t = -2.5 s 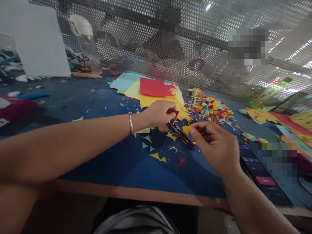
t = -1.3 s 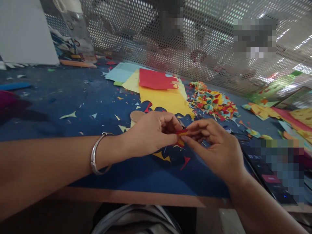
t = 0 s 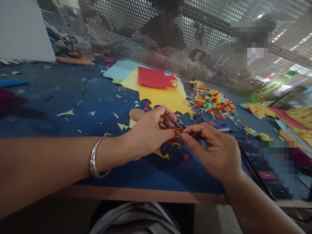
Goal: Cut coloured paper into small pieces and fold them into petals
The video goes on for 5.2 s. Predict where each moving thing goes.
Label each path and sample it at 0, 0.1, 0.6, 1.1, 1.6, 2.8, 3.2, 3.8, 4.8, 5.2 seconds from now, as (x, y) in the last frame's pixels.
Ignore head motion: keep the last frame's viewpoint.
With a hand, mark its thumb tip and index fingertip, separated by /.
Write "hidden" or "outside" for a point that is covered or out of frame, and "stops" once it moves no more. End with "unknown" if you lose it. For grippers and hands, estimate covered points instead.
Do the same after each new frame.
small red paper petal: (177, 129) (178, 130) (186, 133) (180, 117) (177, 110) (175, 114) (180, 115) (185, 120) (185, 123) (186, 126)
small yellow paper petal: (177, 133) (179, 134) (183, 140) (176, 122) (172, 115) (172, 118) (177, 122) (181, 128) (180, 129) (180, 131)
dark blue glue gun: (207, 124) (207, 124) (207, 124) (207, 124) (209, 126) hidden hidden (241, 131) (241, 134) (239, 134)
left hand: (176, 135)/(175, 122) (176, 137)/(177, 124) (180, 136)/(193, 135) (175, 123)/(179, 118) (174, 116)/(174, 112) (173, 119)/(173, 116) (176, 121)/(175, 118) (176, 125)/(182, 123) (176, 127)/(181, 123) (178, 127)/(182, 126)
right hand: (183, 136)/(182, 136) (186, 134)/(184, 138) (192, 130)/(190, 140) (222, 132)/(212, 122) (215, 130)/(207, 121) unknown

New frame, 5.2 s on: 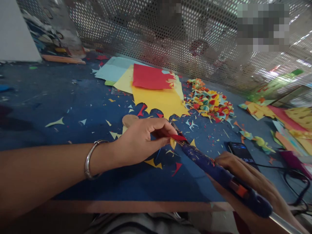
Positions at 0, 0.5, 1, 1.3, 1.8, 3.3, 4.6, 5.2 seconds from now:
small red paper petal: (178, 138) (177, 137) (177, 137) (174, 131) (171, 126) (173, 132) (174, 133) (172, 130)
small yellow paper petal: (173, 143) (171, 143) (172, 143) (171, 138) (169, 133) (170, 138) stops
dark blue glue gun: (224, 178) (222, 179) (222, 179) (229, 174) (218, 130) (205, 122) stops
black smartphone: (241, 154) (241, 154) (241, 154) (241, 154) (241, 154) hidden (265, 180) (265, 180)
left hand: (170, 139)/(175, 138) (172, 141)/(174, 139) (173, 141)/(173, 140) (175, 138)/(171, 133) (171, 134)/(166, 129) (173, 139)/(171, 134) (174, 140)/(173, 134) (173, 138)/(171, 132)
right hand: (218, 173)/(215, 177) (214, 177)/(217, 181) (214, 176)/(216, 181) (221, 172)/(221, 172) (228, 133)/(221, 128) unknown

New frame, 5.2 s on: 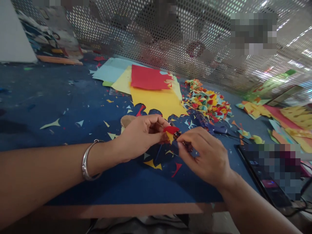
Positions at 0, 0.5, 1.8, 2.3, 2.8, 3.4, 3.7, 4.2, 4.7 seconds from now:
small red paper petal: (171, 129) (175, 131) (176, 133) (173, 134) (172, 138) (173, 144) (173, 145) (170, 145) (174, 145)
small yellow paper petal: (170, 137) (171, 137) (174, 139) (170, 138) (172, 141) (175, 141) (174, 141) (173, 143) (176, 141)
left hand: (172, 137)/(170, 132) (172, 136)/(173, 131) (175, 140)/(175, 135) (174, 141)/(171, 136) (178, 144)/(174, 138) (174, 149)/(177, 137) (175, 140)/(172, 130) (174, 139)/(171, 130) (172, 149)/(175, 131)
right hand: (181, 143)/(178, 144) (178, 142)/(177, 142) (184, 142)/(184, 148) (176, 144)/(177, 139) (180, 142)/(179, 145) (180, 140)/(180, 142) (179, 140)/(179, 142) (177, 141)/(178, 144) (178, 142)/(180, 144)

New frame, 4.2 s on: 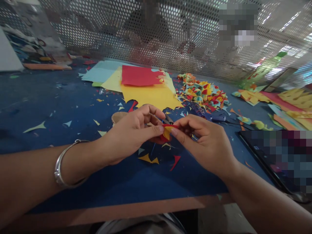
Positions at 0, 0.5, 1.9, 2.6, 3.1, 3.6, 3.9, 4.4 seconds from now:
small red paper petal: (163, 135) (167, 135) (165, 127) (164, 130) (162, 131) (164, 127) stops
left hand: (167, 128)/(163, 119) (165, 138)/(167, 119) (168, 128)/(162, 113) (168, 121)/(162, 125) (170, 124)/(163, 124) (170, 126)/(163, 125) (172, 131)/(163, 125) (173, 130)/(163, 125)
right hand: (171, 131)/(172, 134) (172, 131)/(174, 134) (172, 130)/(172, 135) (171, 136)/(169, 134) (167, 138)/(168, 134) (169, 135)/(169, 135) stops

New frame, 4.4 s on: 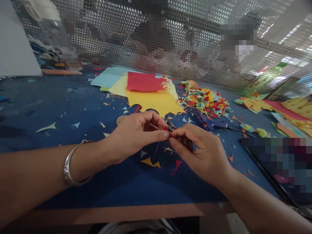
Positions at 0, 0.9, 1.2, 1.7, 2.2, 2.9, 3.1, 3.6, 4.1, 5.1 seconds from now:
small red paper petal: (167, 130) (168, 132) (167, 133) (168, 132) (171, 131) (164, 141) (160, 143) (164, 143) (166, 142) (166, 141)
left hand: (175, 135)/(166, 130) (171, 136)/(165, 130) (170, 137)/(165, 131) (175, 141)/(166, 129) (173, 132)/(167, 130) (171, 134)/(166, 134) (167, 135)/(164, 137) (162, 130)/(159, 130) (159, 134)/(159, 134) (156, 137)/(158, 138)
right hand: (172, 141)/(171, 142) (172, 139)/(171, 141) (173, 138)/(172, 139) (176, 138)/(171, 139) (176, 138)/(173, 140) (174, 145)/(169, 147) (172, 145)/(169, 148) (175, 143)/(171, 143) (178, 137)/(175, 138) (173, 141)/(168, 139)

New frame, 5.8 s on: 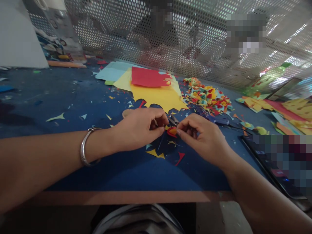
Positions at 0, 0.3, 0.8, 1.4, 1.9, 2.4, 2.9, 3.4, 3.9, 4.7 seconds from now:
small red paper petal: (172, 133) (171, 133) (172, 135) (177, 126) (176, 126) (178, 126) (178, 126) (172, 126) (166, 117) (165, 115)
small yellow paper petal: (173, 131) (172, 131) (174, 129) (177, 126) hidden hidden hidden hidden hidden hidden
left hand: (165, 129)/(166, 127) (163, 130)/(164, 131) (161, 130)/(164, 132) (177, 127)/(179, 125) (177, 120)/(179, 122) (180, 129)/(180, 122) (179, 130)/(179, 125) (174, 124)/(176, 126) (166, 117)/(165, 117) (163, 112)/(164, 114)
right hand: (180, 131)/(180, 134) (179, 133)/(178, 134) (179, 136)/(178, 137) (183, 131)/(182, 132) (184, 131)/(182, 132) (183, 131)/(182, 132) (184, 131)/(182, 134) (182, 135)/(178, 133) (207, 119)/(204, 116) (214, 124)/(208, 116)

